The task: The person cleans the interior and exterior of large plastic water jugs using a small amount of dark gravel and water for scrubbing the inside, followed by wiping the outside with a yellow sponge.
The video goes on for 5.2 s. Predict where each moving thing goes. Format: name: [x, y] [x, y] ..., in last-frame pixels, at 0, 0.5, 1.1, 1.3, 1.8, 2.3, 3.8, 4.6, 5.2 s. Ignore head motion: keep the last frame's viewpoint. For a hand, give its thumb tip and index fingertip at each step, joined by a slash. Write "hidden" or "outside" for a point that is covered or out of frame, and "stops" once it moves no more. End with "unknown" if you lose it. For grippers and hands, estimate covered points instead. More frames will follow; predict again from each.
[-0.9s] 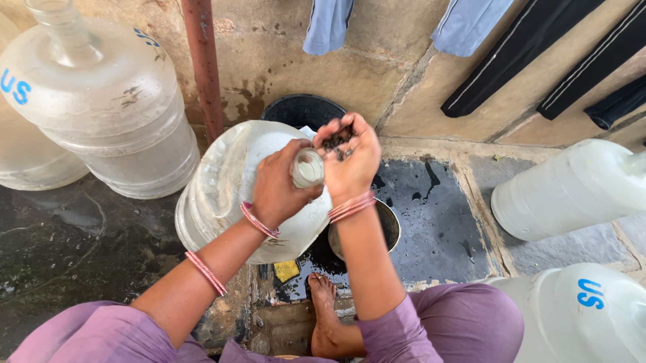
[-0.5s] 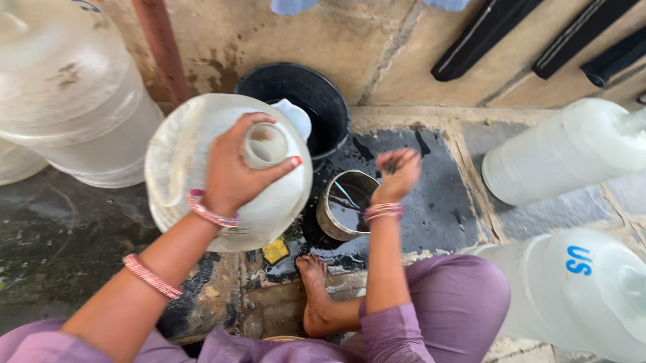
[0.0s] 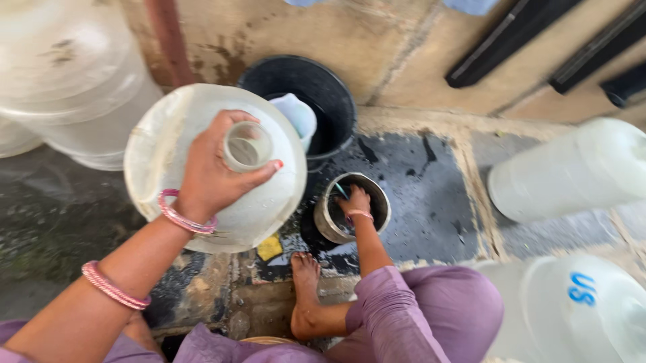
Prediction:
large dented clear plastic water jug: [216, 168] [151, 146] [153, 183] [40, 204] [145, 186] outside [175, 166] [119, 48] outside
left hand: [276, 167]/[253, 127] [13, 146]/outside outside outside outside outside outside outside outside
right hand: [340, 198]/[352, 186] [306, 169]/[293, 184] [279, 172]/[252, 164] [243, 163]/[218, 161] [276, 144]/[269, 152] [636, 48]/outside [331, 70]/[336, 90] [409, 37]/[367, 15] [411, 30]/[380, 30]

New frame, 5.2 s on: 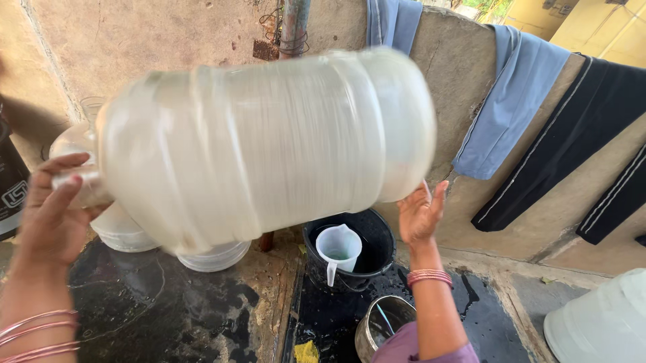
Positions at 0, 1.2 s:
large dented clear plastic water jug: [264, 149] [274, 173]
left hand: [83, 191]/[73, 176] [77, 173]/[74, 177]
right hand: [420, 185]/[404, 183] [410, 182]/[384, 172]

